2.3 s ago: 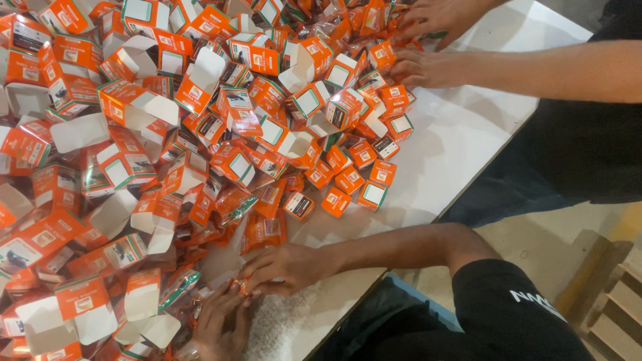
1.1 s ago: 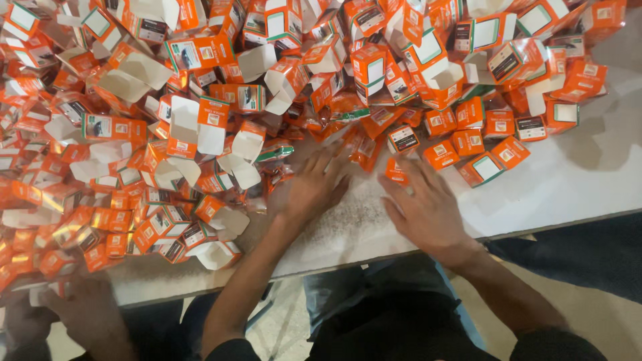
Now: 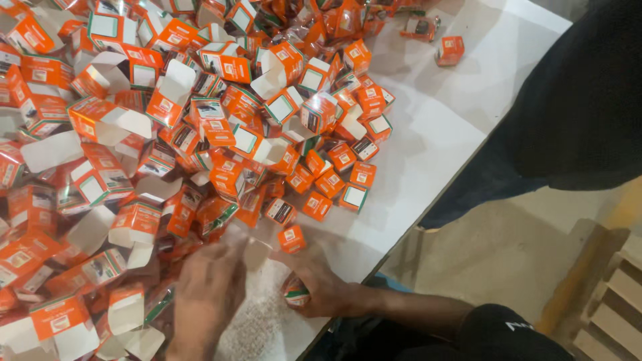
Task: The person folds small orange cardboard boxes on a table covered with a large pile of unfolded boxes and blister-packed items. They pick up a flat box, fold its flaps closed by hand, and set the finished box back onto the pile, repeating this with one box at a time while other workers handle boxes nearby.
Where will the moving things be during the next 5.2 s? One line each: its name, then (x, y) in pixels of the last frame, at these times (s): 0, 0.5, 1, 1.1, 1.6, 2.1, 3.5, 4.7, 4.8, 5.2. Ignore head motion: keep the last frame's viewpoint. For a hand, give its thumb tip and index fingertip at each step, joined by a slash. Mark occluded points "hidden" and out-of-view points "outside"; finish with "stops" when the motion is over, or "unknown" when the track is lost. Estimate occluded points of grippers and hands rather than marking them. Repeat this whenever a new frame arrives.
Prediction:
small orange cardboard box: hidden (249, 239) (241, 234) (244, 233) (240, 245) (251, 269) (262, 270) (271, 268) (263, 265) (269, 262)
orange and clear plastic packet: (295, 292) (296, 298) (337, 253) (362, 233) (424, 230) (284, 277) (272, 277) (278, 254) stops
left hand: (238, 265)/(236, 246) (279, 288)/(262, 260) (270, 263)/(248, 236) (272, 269)/(247, 239) (224, 263)/(222, 247) (239, 285)/(234, 264) (279, 285)/(258, 253) (289, 282)/(266, 250) (286, 277)/(261, 248) (281, 279)/(252, 250)
right hand: (287, 299)/(276, 256) (284, 307)/(267, 281) (336, 235)/(299, 239) (351, 212)/(311, 214) (409, 238)/(357, 180) (272, 284)/(253, 263) (262, 292)/(259, 260) (280, 270)/(277, 259) (266, 276)/(264, 247) (275, 297)/(270, 260)

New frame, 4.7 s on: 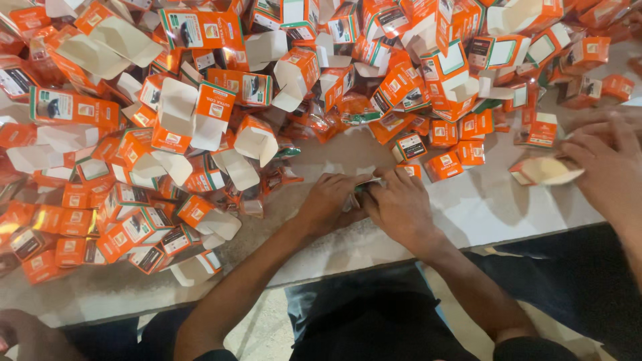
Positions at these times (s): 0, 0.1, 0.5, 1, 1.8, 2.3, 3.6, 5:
small orange cardboard box: (359, 193) (358, 186) (361, 186) (353, 170) (354, 165) (349, 164) (349, 177) (366, 157)
orange and clear plastic packet: (367, 186) (361, 185) (362, 186) (350, 173) hidden hidden hidden hidden
left hand: (365, 214)/(368, 175) (365, 208)/(364, 171) (361, 206)/(357, 167) (351, 190)/(344, 162) (268, 191)/(294, 179) (329, 191)/(338, 167) (340, 202)/(342, 188) (358, 235)/(341, 235)
right hand: (367, 200)/(370, 189) (365, 196)/(377, 172) (349, 217)/(363, 186) (359, 199)/(370, 168) (354, 189)/(355, 161) (354, 189)/(352, 160) (358, 197)/(353, 185) (438, 209)/(445, 189)

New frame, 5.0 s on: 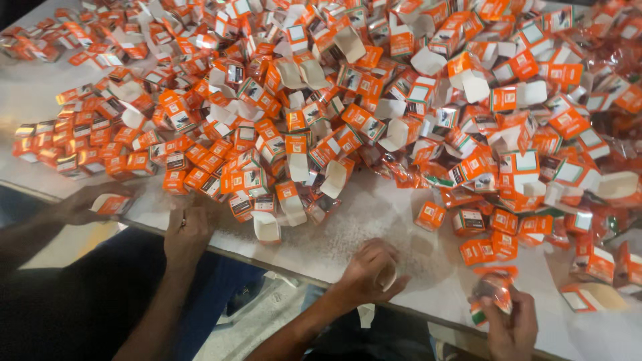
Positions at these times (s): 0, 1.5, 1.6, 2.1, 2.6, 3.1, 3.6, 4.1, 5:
small orange cardboard box: (385, 274) (403, 277) (404, 278) (401, 282) (406, 283) (404, 277) (400, 269) (394, 267) (401, 263)
orange and clear plastic packet: (492, 294) (434, 294) (442, 292) (417, 287) (403, 289) (399, 280) hidden hidden hidden
left hand: (403, 276)/(390, 267) (405, 294)/(405, 264) (404, 295)/(406, 264) (416, 304)/(416, 272) (401, 310)/(411, 268) (410, 298)/(411, 259) (404, 289)/(401, 256) (398, 286)/(393, 254) (393, 278)/(400, 269)
right hand: (481, 298)/(493, 284) (426, 284)/(423, 284) (429, 290)/(433, 278) (414, 307)/(424, 274) (405, 288)/(418, 283) (405, 295)/(408, 280) (401, 277)/(407, 261) (385, 293)/(398, 269) (402, 284)/(407, 277)

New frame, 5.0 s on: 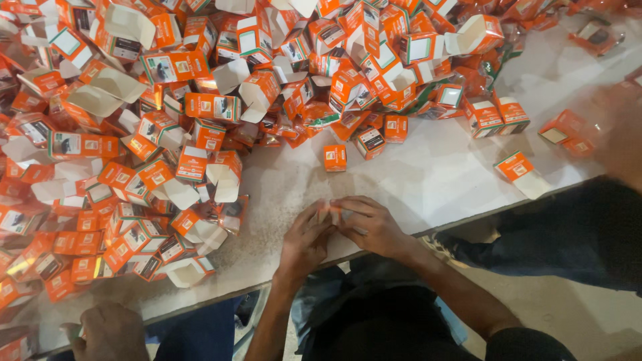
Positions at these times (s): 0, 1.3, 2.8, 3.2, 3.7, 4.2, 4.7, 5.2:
small orange cardboard box: hidden hidden (317, 122) (305, 165) (326, 215) (329, 220) (334, 219) (339, 225)
orange and clear plastic packet: hidden hidden (350, 216) (365, 199) (338, 219) (334, 225) (333, 224) hidden
left hand: (331, 229)/(331, 219) (330, 242)/(327, 231) (314, 118)/(333, 90) (318, 177)/(289, 152) (338, 239)/(318, 212) (342, 244)/(321, 218) (347, 244)/(320, 215) (340, 243)/(321, 211)
right hand: (341, 230)/(340, 222) (340, 242)/(334, 231) (354, 218)/(353, 195) (370, 210)/(366, 191) (332, 230)/(337, 215) (356, 242)/(337, 218) (339, 238)/(333, 217) (334, 261)/(331, 218)

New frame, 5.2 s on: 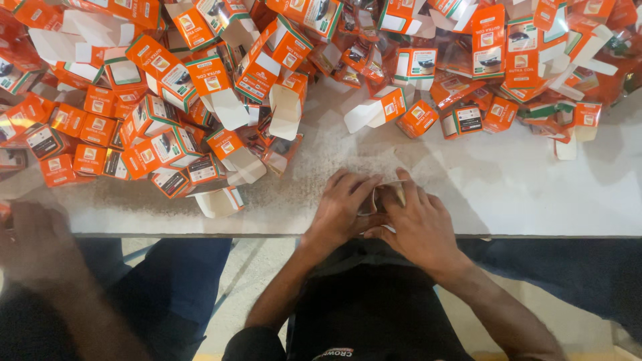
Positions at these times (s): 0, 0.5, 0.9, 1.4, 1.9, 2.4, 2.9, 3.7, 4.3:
small orange cardboard box: (386, 197) (382, 191) (381, 192) (372, 195) (373, 195) (371, 194) (374, 190) (523, 152) hidden
small orange cardboard box: (381, 107) (381, 107) (381, 107) (381, 107) (381, 107) (381, 107) (381, 107) (403, 136) (393, 201)
orange and clear plastic packet: hidden hidden hidden hidden hidden hidden hidden (448, 78) (420, 214)
left hand: (385, 218)/(378, 178) (377, 211)/(379, 181) (370, 208)/(377, 192) (367, 213)/(374, 199) (366, 219)/(368, 205) (364, 216)/(362, 208) (372, 208)/(366, 204) (367, 140)/(375, 110) (377, 210)/(362, 178)
right hand: (370, 232)/(384, 188) (385, 215)/(388, 193) (383, 210)/(383, 199) (381, 212)/(383, 196) (380, 216)/(378, 203) (379, 212)/(377, 203) (384, 207)/(379, 198) (431, 105)/(439, 72) (428, 209)/(438, 199)

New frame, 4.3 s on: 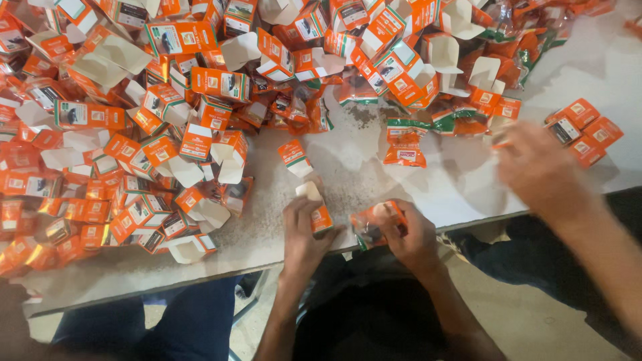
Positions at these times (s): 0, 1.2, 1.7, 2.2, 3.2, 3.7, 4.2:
small orange cardboard box: (316, 213) (353, 204) (357, 200) (353, 202) (351, 194) (354, 197) (347, 176)
orange and clear plastic packet: (376, 223) (366, 203) (364, 206) (361, 204) (353, 202) hidden hidden
left hand: (341, 229)/(316, 203) (371, 221)/(344, 176) (373, 223)/(357, 179) (373, 223)/(353, 179) (357, 222)/(345, 193) (352, 221)/(348, 194) (332, 198)/(334, 174)
right hand: (381, 216)/(389, 205) (361, 219)/(370, 192) (367, 235)/(359, 208) (357, 211)/(368, 198) (347, 234)/(354, 194) (362, 220)/(365, 191) (349, 194)/(344, 172)

